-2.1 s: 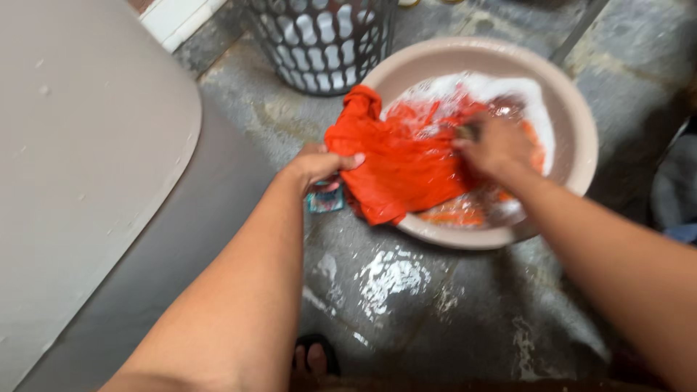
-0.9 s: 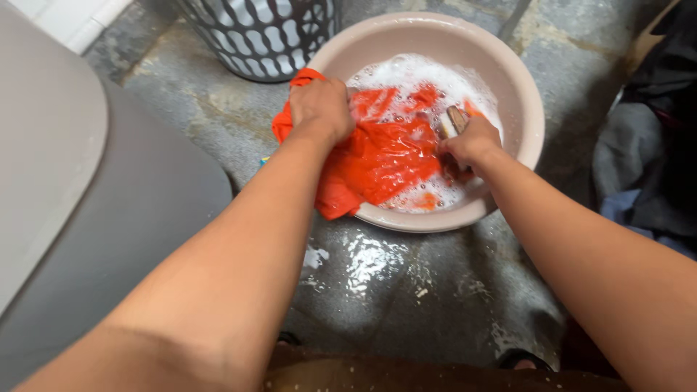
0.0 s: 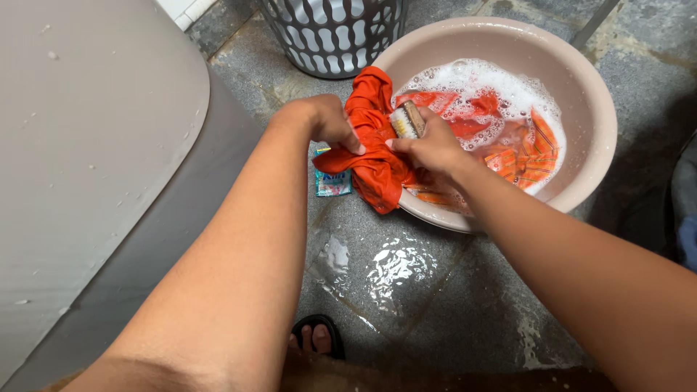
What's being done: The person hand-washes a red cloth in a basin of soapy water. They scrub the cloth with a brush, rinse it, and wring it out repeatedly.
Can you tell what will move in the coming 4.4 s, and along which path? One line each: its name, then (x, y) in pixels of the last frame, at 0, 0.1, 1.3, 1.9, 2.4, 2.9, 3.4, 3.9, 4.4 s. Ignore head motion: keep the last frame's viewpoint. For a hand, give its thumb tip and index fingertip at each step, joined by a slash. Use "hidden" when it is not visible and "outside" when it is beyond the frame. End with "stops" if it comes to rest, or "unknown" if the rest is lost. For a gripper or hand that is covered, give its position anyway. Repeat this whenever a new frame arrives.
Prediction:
red cloth: (376, 147) (378, 151) (368, 147) (372, 155) (392, 144) (388, 149) (365, 151) (363, 149) (362, 145)
wooden scrub brush: (408, 123) (415, 116) (383, 127) (396, 159) (432, 158) (456, 155) (402, 178) (391, 147) (390, 152)
left hand: (356, 154)/(347, 145) (366, 154)/(361, 144) (360, 137)/(349, 136) (358, 143)/(346, 139) (372, 124)/(366, 109) (359, 104)/(349, 107) (329, 130)/(329, 137) (329, 131)/(330, 137) (325, 126)/(330, 135)
right hand: (391, 145)/(406, 113) (393, 134)/(412, 102) (374, 135)/(377, 104) (392, 161)/(394, 142) (424, 158)/(431, 138) (438, 135)/(461, 124) (397, 173)/(397, 160) (382, 148)/(382, 127) (386, 154)/(385, 136)

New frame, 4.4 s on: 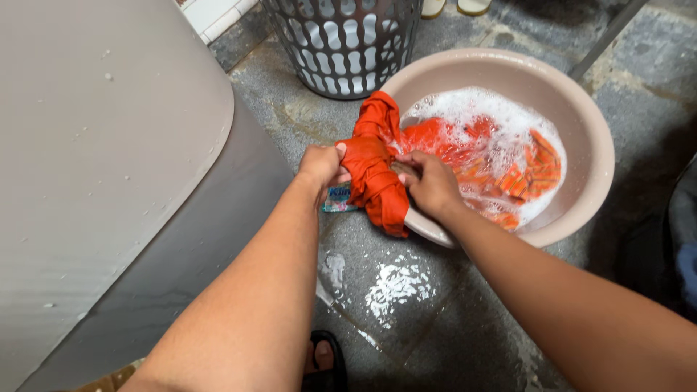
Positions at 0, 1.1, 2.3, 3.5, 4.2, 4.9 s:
red cloth: (378, 163) (374, 175) (468, 177) (440, 169) (429, 192) (429, 163)
wooden scrub brush: (405, 171) (390, 155) (641, 74) (582, 88) (499, 148) (548, 96)
left hand: (343, 144)/(348, 153) (336, 160)/(345, 165) (369, 121)/(365, 111) (388, 149)/(387, 156) (367, 163)/(351, 138) (361, 95)/(359, 95)
right hand: (401, 173)/(401, 156) (389, 154)/(395, 133) (596, 102)/(622, 70) (540, 106)/(555, 106) (480, 176)/(485, 159) (527, 122)/(534, 93)

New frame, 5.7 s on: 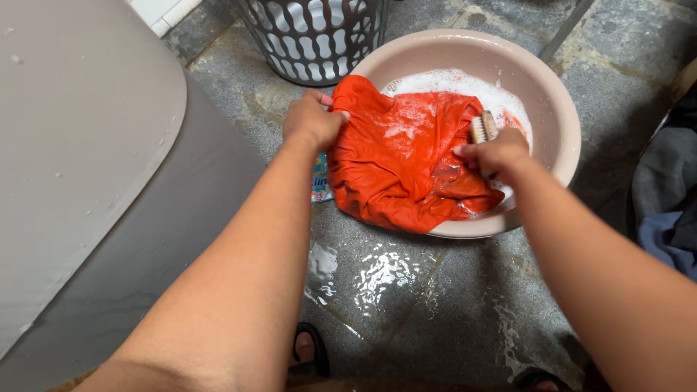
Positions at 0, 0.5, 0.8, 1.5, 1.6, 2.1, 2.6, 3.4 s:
red cloth: (405, 155) (428, 154) (421, 147) (395, 135) (385, 132) (418, 171) (386, 155) (392, 168)
wooden scrub brush: (484, 133) (510, 102) (515, 101) (487, 100) (489, 84) (517, 85) (439, 139) (421, 140)
left hand: (346, 120)/(325, 108) (410, 148)/(410, 136) (417, 157)/(398, 143) (435, 171)/(416, 151) (427, 168)/(406, 150) (428, 152)/(430, 154) (330, 101)/(332, 120) (337, 123)/(331, 126)
right hand: (461, 156)/(476, 155) (490, 120)/(505, 102) (500, 122)/(520, 98) (466, 123)/(471, 113) (470, 111)/(471, 100) (513, 115)/(530, 103) (430, 148)/(455, 131) (423, 148)/(417, 136)

